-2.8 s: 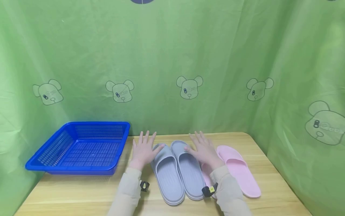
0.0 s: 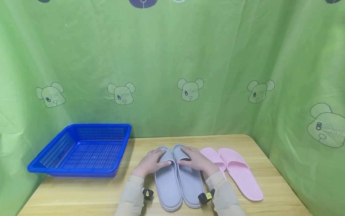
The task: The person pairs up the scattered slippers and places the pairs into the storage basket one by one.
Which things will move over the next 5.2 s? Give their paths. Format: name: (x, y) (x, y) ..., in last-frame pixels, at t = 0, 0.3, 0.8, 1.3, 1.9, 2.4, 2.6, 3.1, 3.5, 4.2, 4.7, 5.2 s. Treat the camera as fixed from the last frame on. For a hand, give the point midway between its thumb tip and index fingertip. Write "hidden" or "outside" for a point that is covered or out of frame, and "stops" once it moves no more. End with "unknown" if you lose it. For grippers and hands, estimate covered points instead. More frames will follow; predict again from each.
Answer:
gray slipper: (167, 178) (167, 178) (166, 179) (164, 176) (161, 168) (159, 163) (159, 162) (158, 160) (157, 158) (157, 154) (159, 153) (158, 151)
gray slipper: (189, 175) (189, 175) (188, 177) (188, 175) (189, 168) (191, 163) (193, 161) (195, 158) (198, 155) (201, 149) (200, 145) (196, 145)
left hand: (177, 155) (177, 155) (178, 155) (176, 152) (171, 147) (167, 143) (165, 142) (163, 140) (161, 138) (158, 137) stops
right hand: (188, 153) (188, 153) (187, 152) (188, 150) (191, 145) (196, 140) (198, 138) (203, 135) (208, 132) (218, 128) (220, 127) (217, 127)

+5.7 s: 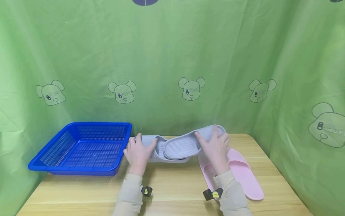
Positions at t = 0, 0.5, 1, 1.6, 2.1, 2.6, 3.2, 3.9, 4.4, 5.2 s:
gray slipper: (194, 143) (191, 144) (188, 144) (187, 146) (184, 147) (180, 148) stops
right hand: (215, 128) (212, 129) (211, 129) (210, 131) (207, 133) (201, 135) (199, 141) (197, 144) (196, 144) (192, 144)

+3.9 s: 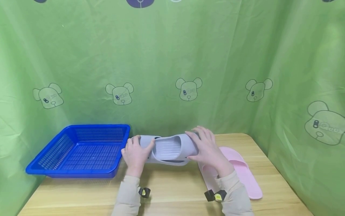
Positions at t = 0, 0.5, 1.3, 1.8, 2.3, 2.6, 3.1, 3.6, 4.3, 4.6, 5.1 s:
gray slipper: (152, 151) (152, 151) (154, 150) (155, 150) (159, 145) (163, 143) (166, 144) (167, 146) stops
gray slipper: (180, 148) (180, 148) (178, 148) (178, 148) (183, 145) (188, 143) stops
left hand: (156, 138) (157, 138) (158, 138) (160, 138) (163, 136) (166, 138) (169, 144) (168, 146) stops
right hand: (195, 144) (194, 144) (190, 144) (189, 144) (195, 141) (201, 140) (203, 139) (203, 140) (202, 140) stops

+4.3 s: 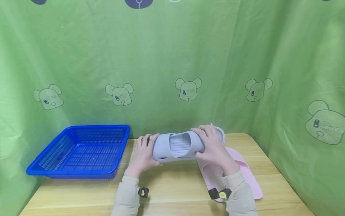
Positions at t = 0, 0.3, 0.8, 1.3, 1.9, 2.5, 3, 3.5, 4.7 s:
gray slipper: (166, 148) (167, 148) (168, 147) (168, 147) (167, 147) (164, 147) (164, 147) (161, 148) (149, 143)
gray slipper: (190, 144) (190, 144) (189, 144) (187, 144) (186, 144) (184, 144) (184, 145) (181, 145) (169, 136)
left hand: (169, 149) (170, 149) (170, 148) (171, 147) (169, 147) (167, 147) (169, 146) (166, 148) (153, 144)
right hand: (202, 141) (202, 140) (200, 140) (198, 140) (197, 141) (195, 142) (195, 142) (193, 143) (191, 141)

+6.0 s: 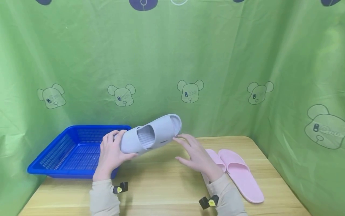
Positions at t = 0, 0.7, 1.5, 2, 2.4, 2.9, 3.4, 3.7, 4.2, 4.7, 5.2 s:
gray slipper: (136, 140) (130, 139) (121, 138) (116, 138) (112, 138) (107, 138) (101, 138) (98, 138) (92, 138) (88, 139) (86, 141)
gray slipper: (155, 132) (150, 130) (141, 130) (136, 130) (133, 130) (127, 130) (122, 131) (119, 132) (113, 132) (110, 133) (109, 136)
left hand: (141, 143) (136, 142) (127, 142) (122, 142) (117, 141) (111, 141) (106, 141) (103, 141) (97, 141) (92, 141) (91, 143)
right hand: (183, 147) (175, 154) (169, 160) (165, 165) (163, 167) (157, 171) (150, 174) (145, 176) (138, 180) (131, 181) (126, 180)

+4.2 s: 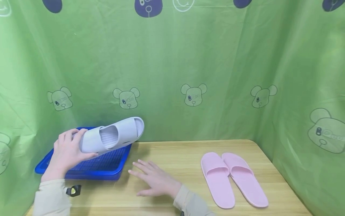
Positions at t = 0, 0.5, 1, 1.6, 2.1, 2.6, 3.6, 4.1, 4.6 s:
gray slipper: (97, 140) (94, 140) (92, 142) (87, 143) (84, 144) (84, 145) (91, 144) (93, 143) (93, 142)
gray slipper: (118, 134) (115, 135) (113, 138) (109, 138) (106, 141) (106, 144) (111, 146) stops
left hand: (102, 143) (98, 143) (96, 145) (91, 144) (87, 144) (88, 145) (97, 142) (98, 140) (98, 139)
right hand: (142, 181) (135, 182) (130, 181) (126, 181) unknown

